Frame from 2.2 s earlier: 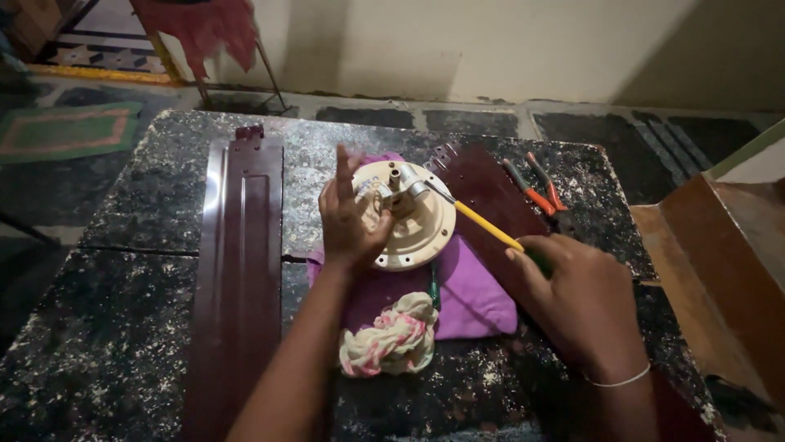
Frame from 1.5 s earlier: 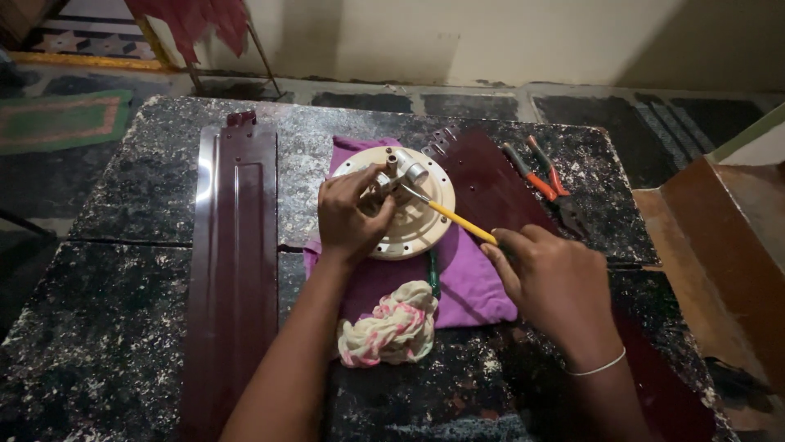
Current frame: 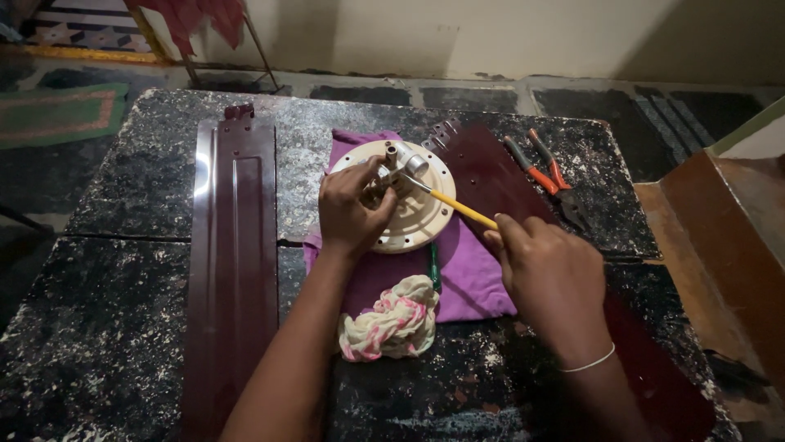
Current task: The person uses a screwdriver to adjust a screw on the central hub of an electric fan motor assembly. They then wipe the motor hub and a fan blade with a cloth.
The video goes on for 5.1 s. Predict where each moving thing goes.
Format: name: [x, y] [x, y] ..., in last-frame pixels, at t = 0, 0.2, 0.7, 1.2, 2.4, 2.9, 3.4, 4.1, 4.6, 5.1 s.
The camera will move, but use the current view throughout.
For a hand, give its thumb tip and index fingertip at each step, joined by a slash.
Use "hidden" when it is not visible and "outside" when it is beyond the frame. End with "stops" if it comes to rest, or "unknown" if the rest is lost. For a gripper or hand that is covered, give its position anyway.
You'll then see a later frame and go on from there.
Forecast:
yellow screwdriver with green handle: [477, 217] [470, 226] [469, 220] [468, 219] [462, 227] [473, 220] [472, 214] [467, 228] [469, 222] [468, 218]
right hand: [488, 237]/[500, 222] [484, 242]/[491, 241] [480, 245]/[483, 223] [483, 230]/[483, 222] [475, 242]/[481, 238] [492, 251]/[494, 231] [491, 233]/[488, 218] [487, 248]/[488, 234] [496, 251]/[499, 229] [478, 245]/[499, 222]

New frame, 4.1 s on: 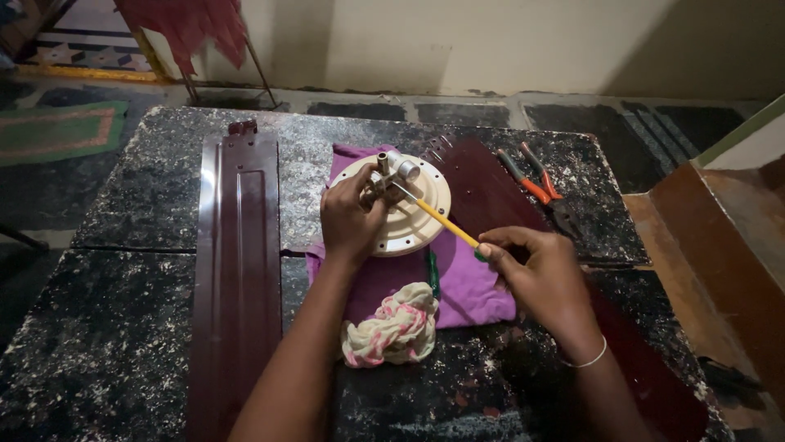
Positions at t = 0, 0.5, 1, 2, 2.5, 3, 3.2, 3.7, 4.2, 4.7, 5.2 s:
yellow screwdriver with green handle: [462, 235] [464, 229] [463, 225] [464, 226] [391, 272] [467, 218] [478, 218] [473, 222] stops
right hand: [481, 253]/[482, 241] [490, 256]/[493, 235] [473, 250]/[492, 228] [486, 256]/[492, 233] [425, 257]/[424, 270] [476, 244]/[493, 224] [494, 249]/[510, 228] [497, 247]/[504, 228] [493, 245]/[502, 228] stops

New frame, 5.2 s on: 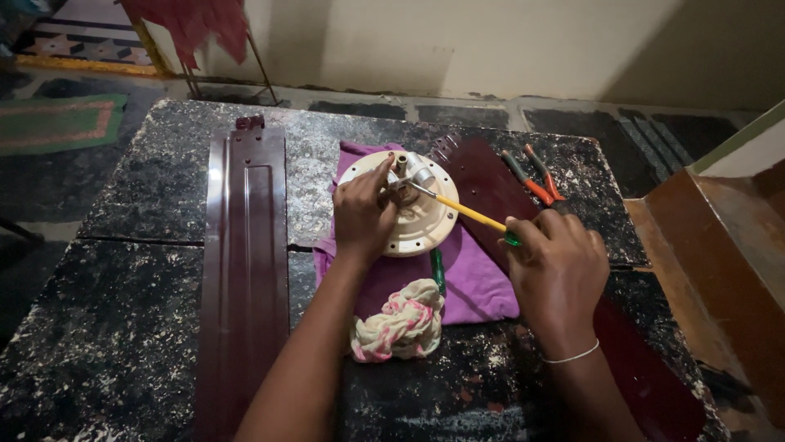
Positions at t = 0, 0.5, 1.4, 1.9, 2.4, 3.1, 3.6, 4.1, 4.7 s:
yellow screwdriver with green handle: [485, 220] [484, 220] [479, 223] [474, 224] [469, 228] [479, 220] stops
right hand: [505, 241]/[513, 226] [506, 237]/[512, 226] [497, 237]/[504, 221] [483, 245]/[499, 223] [478, 246]/[488, 238] [493, 246]/[498, 224] stops

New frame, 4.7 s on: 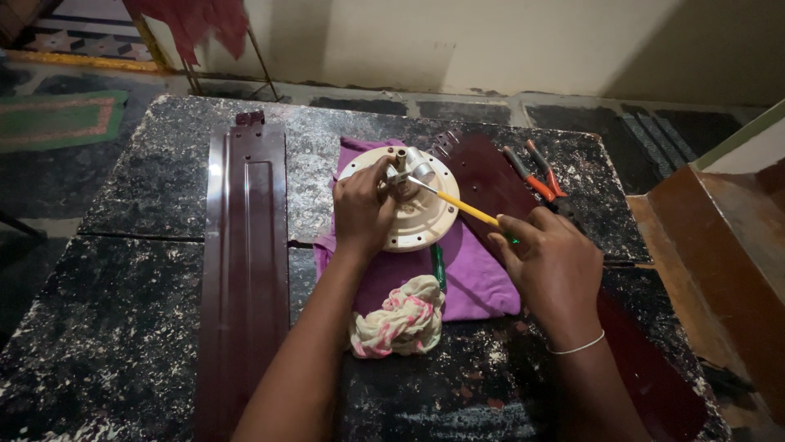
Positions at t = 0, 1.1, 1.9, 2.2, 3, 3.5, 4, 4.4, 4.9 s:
left hand: [392, 194]/[387, 160] [396, 186]/[388, 156] [387, 185]/[383, 154] [389, 189]/[387, 156] [410, 190]/[392, 154] [394, 192]/[390, 160] stops
right hand: [494, 241]/[503, 220] [490, 236]/[497, 217] [476, 234]/[485, 227] [496, 231]/[500, 212] [496, 239]/[499, 219] [498, 240]/[504, 219] [499, 239]/[507, 223] [497, 236]/[505, 219] [494, 232]/[498, 215]

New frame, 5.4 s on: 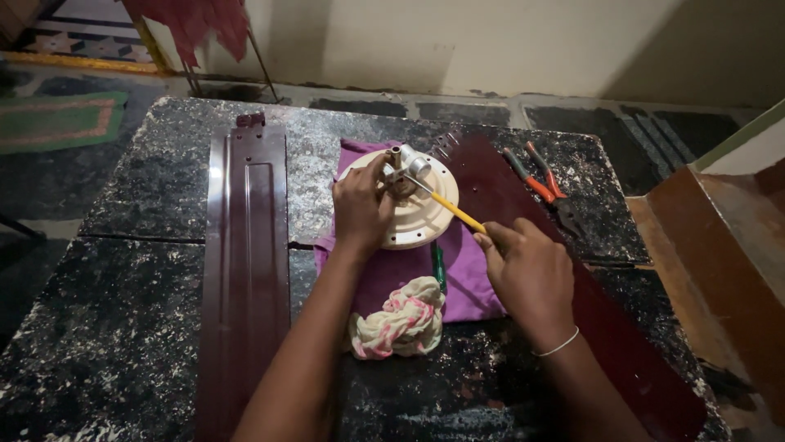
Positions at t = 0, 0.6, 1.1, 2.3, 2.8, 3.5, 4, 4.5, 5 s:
yellow screwdriver with green handle: [472, 222] [477, 215] [473, 214] [483, 216] [502, 234] [492, 224] [517, 247] stops
white and pink rag: [399, 320] [399, 320] [399, 320] [399, 320] [399, 320] [399, 320] [380, 347] [423, 254] [444, 196]
left hand: [388, 193]/[383, 160] [391, 196]/[387, 159] [391, 190]/[384, 154] [394, 194]/[391, 155] [379, 187]/[378, 152] [386, 176]/[367, 151] [369, 174]/[370, 164] [405, 193]/[370, 150] [388, 187]/[377, 156]
right hand: [480, 239]/[490, 225] [491, 239]/[498, 221] [479, 232]/[490, 217] [491, 226]/[496, 226] [510, 239]/[517, 246] [493, 226]/[504, 228] [404, 348]/[376, 310] [440, 252]/[433, 231] [457, 190]/[457, 170]

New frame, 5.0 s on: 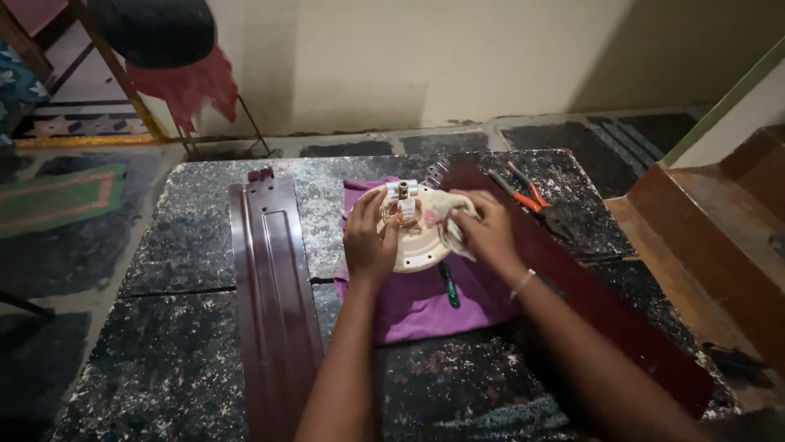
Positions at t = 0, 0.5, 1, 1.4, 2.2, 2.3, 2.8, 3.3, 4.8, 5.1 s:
white and pink rag: [445, 219] [428, 207] [432, 212] [428, 214] [426, 213] [429, 214] [458, 199] [438, 194] [415, 195] [421, 210]
left hand: [395, 217]/[382, 192] [390, 220]/[392, 200] [386, 209]/[386, 196] [399, 209]/[397, 201] [395, 211]/[390, 202] [394, 211]/[390, 202] [387, 208]/[389, 201] [380, 207]/[379, 196] [387, 209]/[380, 199] [378, 208]/[379, 200]
right hand: [456, 212]/[453, 194] [423, 209]/[429, 202] [427, 216]/[434, 204] [417, 223]/[425, 213] [424, 219]/[428, 211] [428, 214]/[433, 211] [457, 196]/[461, 190] [439, 197]/[446, 194] [414, 220]/[412, 201] [418, 224]/[420, 212]

